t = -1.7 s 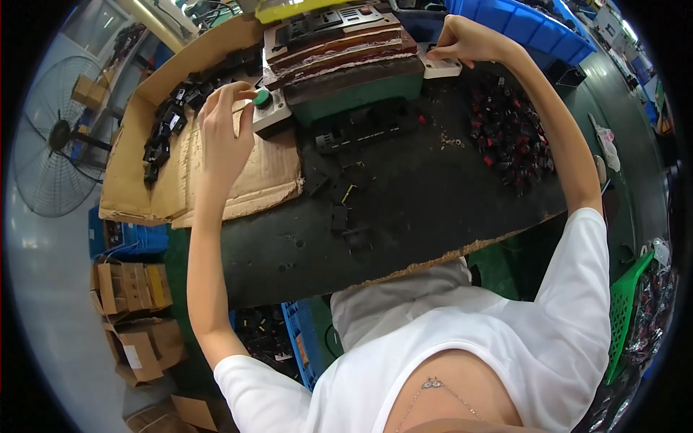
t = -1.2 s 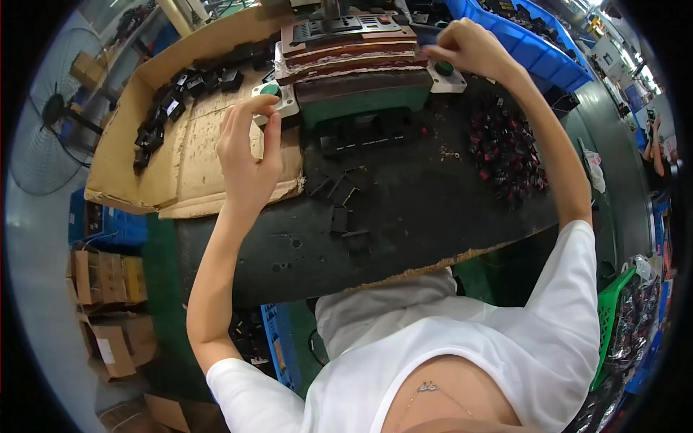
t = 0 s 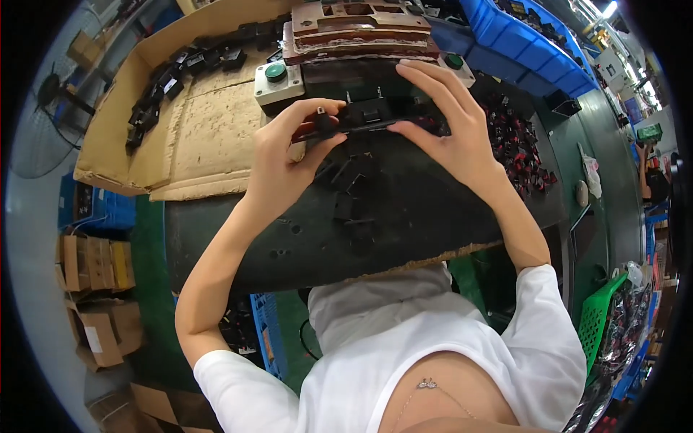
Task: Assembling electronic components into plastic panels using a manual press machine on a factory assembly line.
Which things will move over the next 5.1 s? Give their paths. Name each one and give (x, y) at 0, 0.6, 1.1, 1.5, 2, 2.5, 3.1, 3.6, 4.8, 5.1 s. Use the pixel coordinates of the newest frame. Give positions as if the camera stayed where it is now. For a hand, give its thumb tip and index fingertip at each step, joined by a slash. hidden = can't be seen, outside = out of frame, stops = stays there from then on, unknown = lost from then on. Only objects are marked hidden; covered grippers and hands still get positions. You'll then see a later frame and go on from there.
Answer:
black plastic panel with sockets and red switch: (363, 122) (361, 121) (355, 118) (351, 115) (356, 121) (357, 129) (359, 88) (316, 117) hidden hidden
left hand: (338, 138)/(336, 109) (329, 135)/(330, 107) (326, 133)/(322, 100) (314, 125)/(295, 117) (315, 136)/(294, 133) (322, 135)/(306, 107) (317, 120)/(331, 125) (336, 134)/(355, 143) (132, 337)/(130, 315) (117, 184)/(121, 180)
right hand: (400, 124)/(401, 71) (407, 121)/(407, 81) (410, 119)/(408, 84) (411, 115)/(412, 93) (419, 119)/(419, 99) (409, 109)/(400, 107) (423, 90)/(417, 101) (409, 111)/(399, 113) (392, 125)/(390, 113) (397, 108)/(393, 98)

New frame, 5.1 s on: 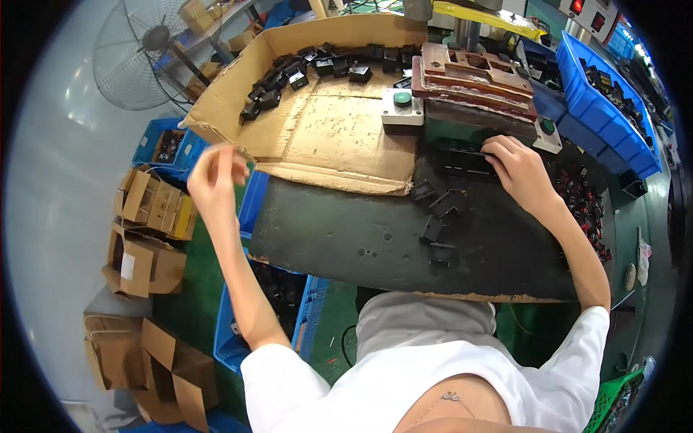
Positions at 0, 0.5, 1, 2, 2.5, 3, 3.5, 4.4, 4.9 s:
black slotted plastic panel: (468, 150) (454, 62) (453, 62) (462, 61) stops
black universal socket: hidden (288, 80) (285, 75) (450, 36) (463, 49) (467, 54) stops
small black socket module: hidden hidden hidden hidden hidden hidden hidden (442, 181) (431, 89)
red rocker switch: hidden hidden hidden hidden hidden hidden hidden (539, 142) (526, 87)
left hand: (227, 148)/(231, 146) (300, 83)/(281, 85) (294, 75)/(271, 74) (462, 45)/(454, 21) (469, 58)/(465, 44) (469, 56)/(466, 43) (473, 98)/(470, 88) (440, 189)/(438, 174) (427, 95)/(425, 77)
right hand: (491, 158)/(490, 148) (482, 75)/(473, 62) (479, 69)/(481, 59) (563, 150)/(562, 146) (552, 151)/(553, 147) (529, 163)/(528, 155) (526, 164)/(525, 154) (554, 139)/(540, 131) (528, 92)/(518, 78)

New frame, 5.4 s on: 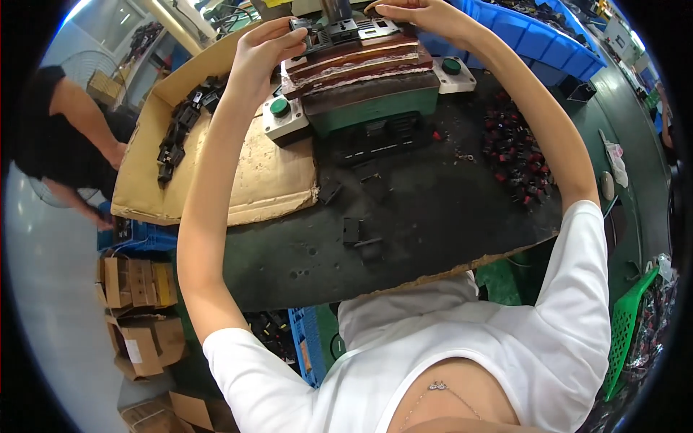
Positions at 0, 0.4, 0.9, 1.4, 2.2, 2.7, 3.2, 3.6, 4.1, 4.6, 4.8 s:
small black socket module: (300, 29) (309, 29) (311, 34) (309, 34) (313, 38) (307, 39) (316, 40) stops
red rocker switch: (374, 11) (389, 23) stops
left hand: (301, 32)/(297, 20) (310, 32)/(302, 17) (310, 38)/(307, 25) (315, 40)/(310, 26) (309, 35)/(311, 25) (308, 39)/(308, 27) (277, 106)/(268, 107) (283, 96)/(277, 96) (246, 104)/(247, 97) (249, 119)/(253, 112) (274, 125)/(262, 109)
right hand: (374, 9)/(369, 13) (382, 18)/(376, 14) (384, 23)/(378, 19) (392, 20)/(382, 16) (386, 23)/(379, 17) (386, 23)/(377, 13) (456, 71)/(460, 65) (452, 69)/(455, 64) (451, 68)/(460, 64) (404, 27)/(408, 22) (406, 20)/(412, 15)

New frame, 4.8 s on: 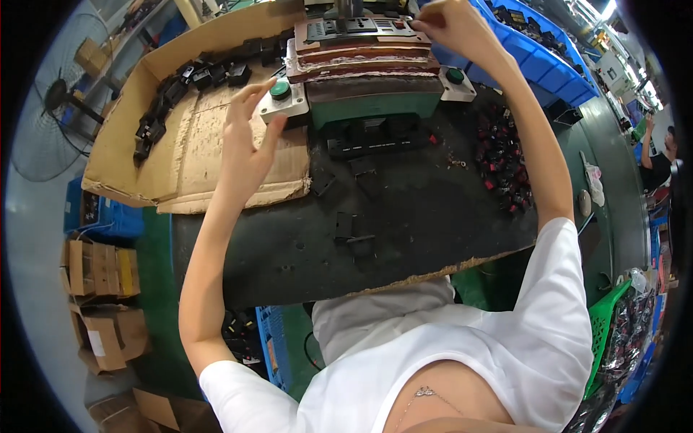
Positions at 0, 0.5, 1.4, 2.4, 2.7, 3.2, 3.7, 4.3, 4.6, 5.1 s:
black slotted plastic panel: (360, 28) (360, 28) hidden (356, 25) (350, 20) (354, 27) (337, 95) (360, 130) (358, 133) (358, 123)
black universal socket: (355, 27) (355, 27) hidden hidden hidden hidden hidden (361, 118) stops
red rocker switch: (400, 25) (400, 25) hidden hidden hidden hidden hidden (422, 120) (417, 119) (422, 113)
left hand: (273, 107)/(262, 88) (292, 117)/(275, 87) (292, 118)/(275, 87) (277, 110)/(231, 72) (277, 106)/(246, 75) (286, 108)/(283, 95) (295, 115)/(301, 113) (302, 143)/(300, 134) (298, 146)/(294, 137) (304, 147)/(303, 145)
right hand: (420, 25)/(426, 21) (456, 78)/(467, 75) (452, 80)/(461, 78) (357, 32)/(357, 13) (349, 32)/(342, 13) (351, 35)/(341, 15) (359, 108)/(325, 77) (413, 130)/(413, 114) (410, 132)/(410, 116) (418, 121)/(410, 130)

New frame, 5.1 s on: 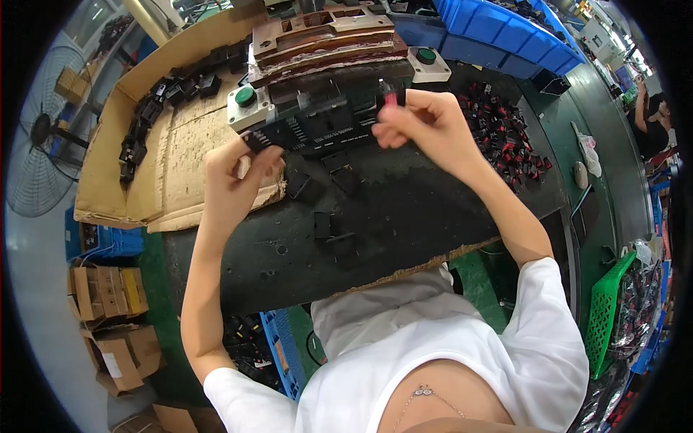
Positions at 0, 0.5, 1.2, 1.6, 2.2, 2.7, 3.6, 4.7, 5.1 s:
black slotted plastic panel: (324, 120) (321, 135) (300, 133) (188, 159) (141, 224) hidden hidden hidden hidden
black slotted plastic panel: hidden hidden hidden (353, 127) (353, 121) (340, 75) (318, 22) stops
black universal socket: (324, 115) (321, 132) (300, 129) (185, 156) (138, 223) hidden hidden hidden hidden
black universal socket: hidden hidden hidden hidden hidden hidden (197, 74) (303, 9) (307, 18)
small black socket module: hidden (277, 138) (250, 138) (155, 187) (130, 259) hidden hidden hidden hidden
red rocker switch: (390, 100) (371, 118) (364, 117) (231, 112) (150, 175) hidden hidden hidden hidden
left hand: (272, 152)/(271, 150) (250, 135)/(266, 167) (300, 153)/(313, 149) (203, 177)/(211, 166) (149, 241)/(153, 228) (171, 205)/(169, 193) (207, 76)/(190, 67) (304, 13)/(290, 0) (317, 18)/(303, 7)
right hand: (385, 109)/(379, 120) (382, 103)/(368, 145) (380, 110)/(367, 162) (370, 142)/(368, 125) (370, 124)/(365, 112) (355, 75)/(344, 62) (407, 32)/(400, 27) (465, 93)/(462, 85) (461, 86)/(462, 78)

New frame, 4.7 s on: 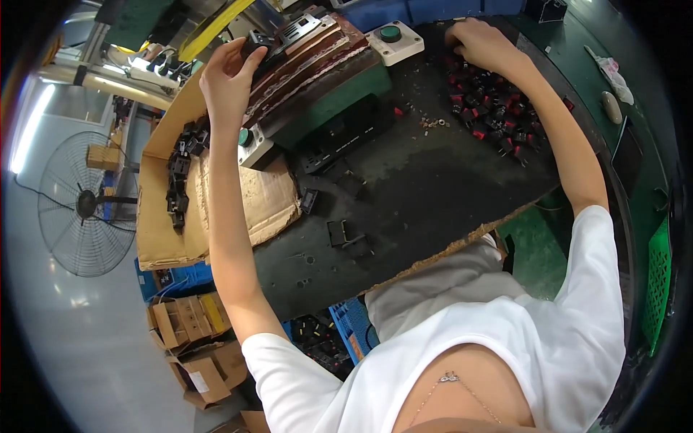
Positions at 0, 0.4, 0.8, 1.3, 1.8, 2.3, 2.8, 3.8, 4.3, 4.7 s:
black universal socket: (258, 42) (268, 46) (278, 39) (268, 47) stops
small black socket module: (310, 201) (310, 201) (310, 201) (310, 201) (310, 205) (303, 195) (306, 192) (234, 60) (249, 57) (249, 63)
red rocker switch: hidden hidden hidden (425, 38) (370, 56) (315, 6) (302, 15) stops
left hand: (259, 46)/(245, 38) (277, 42)/(261, 36) (280, 42)/(268, 37) (246, 137)/(244, 130) (312, 219)/(322, 190) (312, 200)/(316, 181) (310, 200)/(320, 178) (237, 67)/(230, 61) (247, 62)/(243, 55) (246, 63)/(243, 54)
right hand: (461, 51)/(456, 43) (451, 46)/(450, 37) (450, 43)/(445, 38) (425, 47)/(413, 41) (381, 74)/(344, 45) (330, 14)/(318, 3) (309, 14)/(297, 4) outside (369, 3)/outside (375, 8)/(366, 3)

